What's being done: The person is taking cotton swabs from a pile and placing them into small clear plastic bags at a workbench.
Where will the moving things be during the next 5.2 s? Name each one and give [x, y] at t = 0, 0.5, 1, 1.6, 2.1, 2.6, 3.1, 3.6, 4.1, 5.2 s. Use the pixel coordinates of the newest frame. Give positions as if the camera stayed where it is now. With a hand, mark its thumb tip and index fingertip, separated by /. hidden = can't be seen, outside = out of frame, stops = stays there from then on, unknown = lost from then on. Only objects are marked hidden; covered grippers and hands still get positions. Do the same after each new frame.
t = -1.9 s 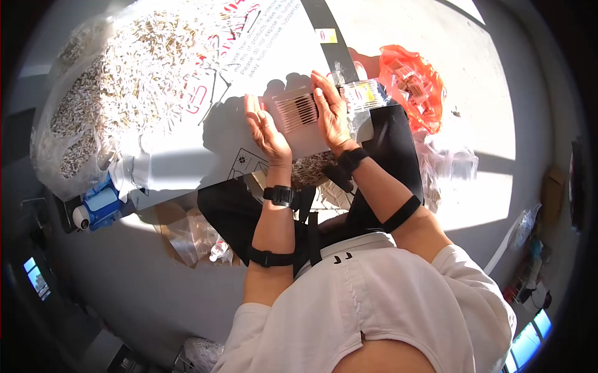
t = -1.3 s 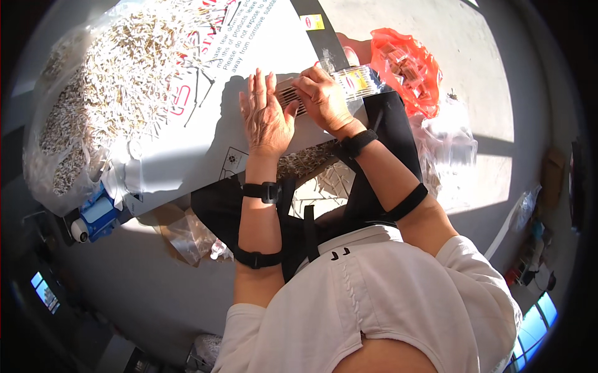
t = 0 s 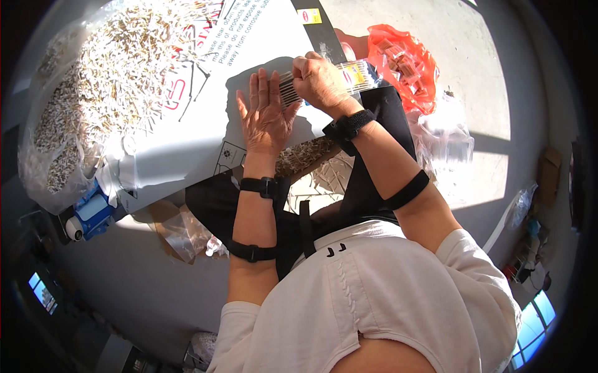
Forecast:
left hand: [297, 102]/[274, 73] [256, 83]/[243, 67] [272, 121]/[244, 90] [303, 115]/[269, 80] unknown
right hand: [302, 75]/[297, 73] [291, 75]/[286, 61] [316, 89]/[313, 79] [309, 101]/[306, 95] [308, 102]/[303, 97] [304, 97]/[300, 93] [302, 89]/[297, 85] [302, 89]/[297, 84] [300, 87]/[296, 84] [297, 78]/[291, 75]

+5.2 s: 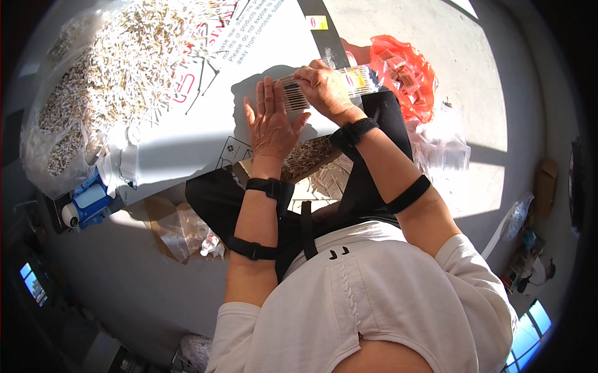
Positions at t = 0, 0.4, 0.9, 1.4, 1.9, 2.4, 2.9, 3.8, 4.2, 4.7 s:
first bunch of cotton swabs: [292, 96] [295, 94] [304, 98] [303, 90] [303, 91] [298, 96] [295, 96] [304, 89] [323, 85] [331, 83]
left hand: [307, 113]/[278, 82] [311, 112]/[280, 80] [321, 110]/[288, 77] [314, 104]/[284, 73] [316, 104]/[285, 73] [313, 110]/[286, 80] [306, 110]/[284, 79] [313, 106]/[290, 76] [335, 102]/[311, 71] [334, 97]/[311, 66]
right hand: [301, 80]/[296, 77] [295, 67]/[294, 66] [324, 103]/[307, 81] [315, 95]/[304, 74] [318, 98]/[305, 78] [314, 126]/[298, 92] [307, 105]/[293, 81] [345, 87]/[346, 62] [342, 87]/[344, 62] [363, 70]/[374, 50]

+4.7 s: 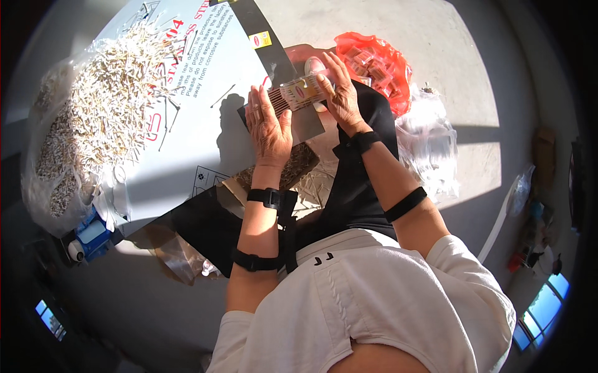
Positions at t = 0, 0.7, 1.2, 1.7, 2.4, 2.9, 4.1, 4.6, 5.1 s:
first bunch of cotton swabs: [283, 97] [294, 95] [302, 91] hidden hidden hidden hidden hidden hidden
left hand: [290, 110]/[260, 84] [271, 89]/[257, 71] [286, 83]/[270, 66] [165, 143]/[152, 139] [211, 131]/[205, 125] [196, 122]/[193, 114] [190, 115]/[188, 115] [198, 109]/[197, 107] [179, 83]/[174, 87]
right hand: [314, 76]/[324, 53] [313, 73]/[304, 70] [315, 70]/[308, 66] [250, 96]/[242, 78] [247, 130]/[245, 126] [250, 136]/[247, 127] [247, 137]/[245, 127] stops

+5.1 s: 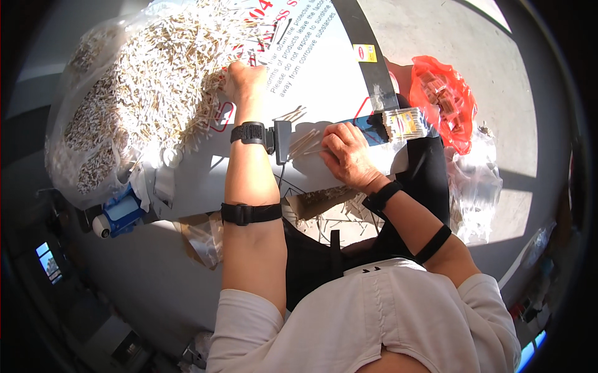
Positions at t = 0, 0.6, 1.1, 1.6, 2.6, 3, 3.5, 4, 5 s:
second bunch of cotton swabs: [305, 143] [304, 144] [304, 142] [305, 141] [308, 138] [308, 136] [305, 136] [323, 136] [338, 133]
left hand: [257, 72]/[249, 74] [272, 95]/[266, 93] [284, 114]/[285, 112] [285, 120]/[286, 114] [296, 132]/[292, 127] [295, 140]/[294, 132] [292, 135]/[286, 123] [302, 123]/[294, 104] [340, 148]/[317, 113]
right hand: [326, 155]/[328, 145] [325, 153]/[328, 144] [326, 152]/[326, 149] [325, 152]/[326, 150] [324, 150]/[326, 148] [326, 147]/[326, 139] [322, 123]/[320, 116] [333, 115]/[326, 99] [371, 117]/[364, 107]

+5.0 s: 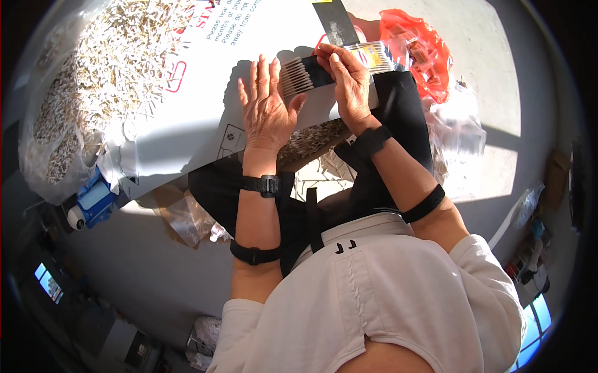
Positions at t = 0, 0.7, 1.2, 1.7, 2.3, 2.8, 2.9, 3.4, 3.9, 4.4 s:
second bunch of cotton swabs: [295, 76] [284, 77] [288, 75] [284, 72] [282, 73] [287, 81] [287, 83] stops
left hand: [300, 92]/[271, 57] [281, 103]/[280, 98] [285, 88]/[283, 88] [276, 91]/[277, 86] [263, 82]/[262, 66] [272, 77]/[273, 69] [267, 75]/[267, 68] [171, 85]/[171, 77] [216, 65]/[213, 63] [175, 83]/[174, 82]
right hand: [329, 54]/[321, 46] [317, 112]/[319, 111] [310, 127]/[313, 125] [309, 124]/[312, 123] [300, 119]/[296, 117] [297, 107]/[289, 103] [299, 107]/[292, 104] [323, 95]/[321, 93] stops

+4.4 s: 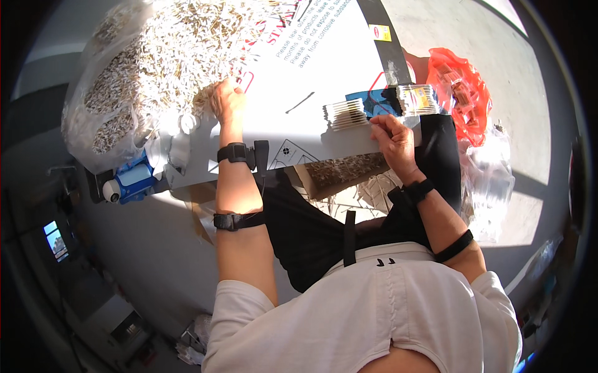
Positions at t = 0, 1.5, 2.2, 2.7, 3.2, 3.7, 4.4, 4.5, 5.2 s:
left hand: [236, 90]/[235, 89] [352, 119]/[334, 83] [315, 95]/[304, 74] [310, 103]/[292, 82] [365, 136]/[340, 96] [364, 133]/[341, 96] stops
right hand: [372, 127]/[371, 125] [373, 115]/[372, 111] [355, 92]/[351, 74] [371, 95]/[366, 81] [368, 119]/[366, 115] [367, 121]/[364, 116] [365, 118]/[363, 110] [365, 116]/[363, 107] [363, 113]/[361, 103]

